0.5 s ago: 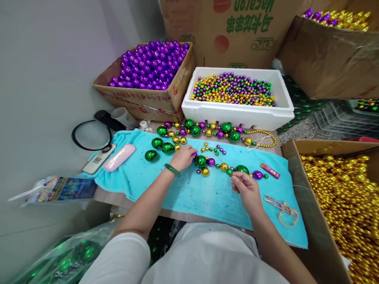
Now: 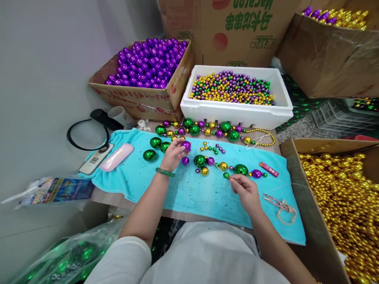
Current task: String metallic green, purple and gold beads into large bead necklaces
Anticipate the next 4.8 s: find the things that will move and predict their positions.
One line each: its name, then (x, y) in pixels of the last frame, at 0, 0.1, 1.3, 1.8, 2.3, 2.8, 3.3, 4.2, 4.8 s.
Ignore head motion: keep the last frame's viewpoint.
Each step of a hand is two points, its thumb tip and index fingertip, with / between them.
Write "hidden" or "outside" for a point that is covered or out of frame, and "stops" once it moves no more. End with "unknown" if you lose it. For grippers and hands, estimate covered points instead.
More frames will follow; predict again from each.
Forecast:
medium purple bead: (186, 146) (184, 147) (197, 155) (199, 153) (203, 155) (222, 163) (221, 165) (217, 166) (215, 172)
small green bead: (226, 176) (224, 176) (226, 176) (231, 173) (233, 173) (236, 169) (234, 170) (226, 173) (221, 179)
small gold bead: hidden hidden hidden hidden hidden (201, 148) (201, 144) (198, 146) (209, 168)
left hand: (186, 148)/(186, 142) (181, 147)/(184, 141) (197, 158)/(196, 149) (199, 156)/(198, 147) (203, 159)/(204, 148) (201, 149)/(202, 148) (200, 143)/(203, 141) (198, 146)/(199, 144) (206, 163)/(209, 159)

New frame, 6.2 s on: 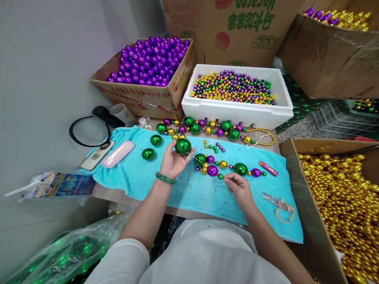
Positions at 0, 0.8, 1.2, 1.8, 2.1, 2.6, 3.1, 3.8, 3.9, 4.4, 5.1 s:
long beading needle: (207, 166) (209, 166) (213, 167) (214, 161) (216, 158) (236, 169) (265, 166) (259, 168) (254, 173) (245, 178) (336, 169)
large green bead: (183, 147) (189, 149) (203, 157) (211, 170) (212, 176) (224, 185) (234, 174) (236, 177) (238, 184) (233, 186) (211, 183)
medium purple bead: (213, 170) (212, 168) (215, 169) (211, 178) hidden hidden hidden (225, 178) (219, 178) (204, 176) (183, 174)
small green bead: (220, 176) (221, 173) (222, 173) (222, 195) (222, 195) (222, 195) (222, 195) (222, 195) (222, 195) (222, 195) hidden
left hand: (177, 140)/(183, 142) (184, 145)/(186, 143) (203, 160)/(201, 148) (214, 157)/(217, 158) (216, 146)/(219, 145) (235, 197)/(235, 183) (219, 179)/(217, 181) (199, 174)/(198, 176) (200, 176)/(199, 177) (241, 197)/(244, 184) (204, 180)/(203, 175)
right hand: (225, 179)/(225, 181) (224, 177)/(224, 179) (222, 176)/(222, 174) (226, 176)/(224, 170) (216, 171)/(216, 172) (236, 170)/(234, 170) (263, 165)/(263, 166) (260, 168)/(260, 171) (256, 170)/(255, 172) (250, 177)/(249, 178) (328, 176)/(332, 181)

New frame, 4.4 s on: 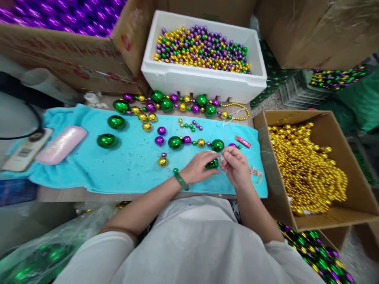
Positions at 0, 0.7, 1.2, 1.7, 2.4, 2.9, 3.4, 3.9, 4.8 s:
long beading needle: (223, 154) (301, 135) (227, 144) (218, 143) (207, 145) (207, 146) (205, 146) (204, 145) (205, 141)
large green bead: (212, 163) (189, 163) (175, 163) stops
medium purple bead: (181, 158) (156, 159) stops
small purple bead: hidden hidden hidden (192, 112) (181, 116) (179, 117) (178, 117) (175, 118) (211, 147)
left hand: (220, 172)/(222, 160) (184, 161)/(183, 157) (197, 123)/(202, 124) (193, 112)/(198, 110) (179, 117)/(180, 111) (177, 114)/(176, 113) (176, 115)/(178, 112) (174, 117)/(174, 112) (154, 128)/(155, 124)
right hand: (227, 152)/(227, 153) (294, 143)/(296, 146) (233, 145)/(232, 145) (224, 149)/(222, 150) (214, 153)/(213, 155) (214, 153)/(213, 155) (213, 153)/(212, 156) (211, 153)/(211, 156) (213, 151)/(213, 153)

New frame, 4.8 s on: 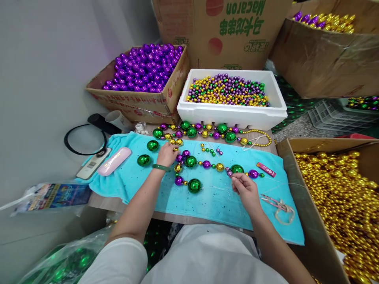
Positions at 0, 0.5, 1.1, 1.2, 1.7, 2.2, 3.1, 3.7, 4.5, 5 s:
long beading needle: (224, 166) (209, 175) (207, 171) (207, 171) (211, 170) (212, 169) (227, 156) (216, 164) (215, 166) (213, 164)
medium gold bead: (175, 148) (182, 150) (186, 149) (186, 148) (194, 154) (197, 154) (234, 165) (221, 168) (219, 169) (217, 169)
small purple bead: (229, 173) (216, 180) (216, 179) (216, 179) (218, 177) (219, 176) (237, 173) (226, 176) (225, 176) (223, 176)
small green bead: hidden hidden hidden hidden hidden hidden hidden (200, 145) (214, 164) (211, 164)
left hand: (178, 151)/(179, 147) (179, 147)/(181, 147) (182, 145)/(186, 146) (183, 146)/(186, 147) (193, 154)/(192, 149) (196, 156)/(195, 148) (208, 150)/(211, 150) (199, 145)/(200, 141) (196, 159)/(196, 150) (181, 145)/(184, 142)
right hand: (232, 177)/(231, 178) (220, 183)/(220, 186) (219, 183)/(219, 186) (219, 183)/(219, 186) (221, 181)/(221, 183) (222, 180)/(222, 182) (239, 177)/(239, 178) (230, 179)/(229, 181) (225, 179)/(226, 180) (225, 178)/(226, 180)

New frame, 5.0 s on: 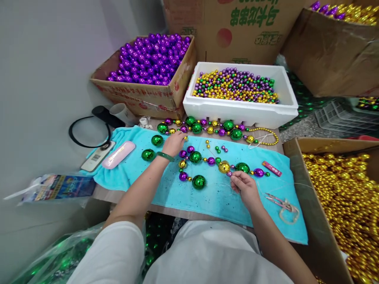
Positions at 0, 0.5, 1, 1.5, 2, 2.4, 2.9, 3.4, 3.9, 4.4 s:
long beading needle: (219, 162) (220, 162) (213, 166) (214, 166) (218, 166) (224, 167) (228, 164) (222, 163) stops
medium purple bead: (191, 149) (188, 143) (193, 146) (195, 148) (208, 156) (217, 157) (222, 156) (215, 156) stops
medium gold bead: (224, 166) (225, 168) (218, 171) (220, 171) (219, 169) (226, 170) (231, 170) (225, 169) stops
small green bead: (218, 161) (219, 162) (217, 162) (215, 162) (213, 162) (220, 164) (225, 164) (219, 163) stops
small gold bead: hidden hidden (209, 147) (209, 147) (209, 147) (209, 147) (207, 143) stops
left hand: (186, 141)/(189, 139) (193, 147)/(194, 141) (190, 144)/(193, 141) (193, 147)/(193, 141) (213, 161)/(200, 138) (209, 164)/(213, 150) (211, 146)/(213, 145) (205, 139)/(206, 136) (207, 143)/(205, 138) (206, 142)/(205, 138)

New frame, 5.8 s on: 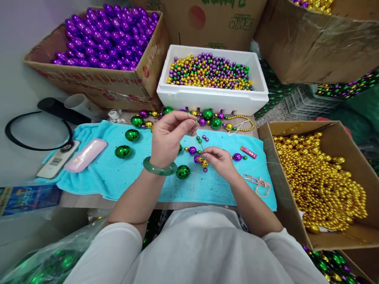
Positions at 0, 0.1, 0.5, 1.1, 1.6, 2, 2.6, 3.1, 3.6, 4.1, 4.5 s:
long beading needle: (199, 140) (199, 140) (237, 139) (276, 155) (255, 155) (195, 164) (189, 158) (194, 158) (198, 151) (220, 138) (221, 146)
large green bead: (183, 172) (183, 172) (183, 172) (152, 170) (158, 168) (158, 168) (158, 168) (158, 168) (158, 168) hidden hidden
large green bead: (123, 151) (123, 151) (123, 151) (123, 151) (123, 151) (139, 144) (164, 140) (176, 144) (205, 159) (226, 151) (226, 153)
medium purple bead: (198, 159) (198, 160) (207, 166) (189, 167) stops
medium gold bead: (205, 163) (205, 164) (198, 165) (187, 167) (177, 169) stops
small purple bead: (205, 170) (205, 170) (196, 170) (182, 169) (170, 169) (170, 169) (170, 169) (170, 169) (170, 169) (170, 169) hidden
small gold bead: hidden hidden (212, 166) (198, 166) (201, 167) stops
left hand: (194, 120)/(191, 120) (189, 116)/(188, 115) (219, 175)/(218, 170) (179, 170)/(178, 168) (141, 148)/(133, 141) (138, 140)/(142, 142) (158, 136)/(169, 138) (182, 150)/(174, 135) (199, 168)/(202, 148) (200, 135)/(201, 136) (210, 138)/(212, 138)
right hand: (203, 154)/(202, 155) (204, 154)/(204, 155) (236, 145)/(233, 145) (274, 154)/(275, 154) (257, 155)/(259, 151) (207, 171)/(204, 170) (206, 173)/(203, 173) (207, 169)/(204, 169) (210, 166)/(212, 170) (228, 161)/(230, 164) (228, 162)/(229, 166)

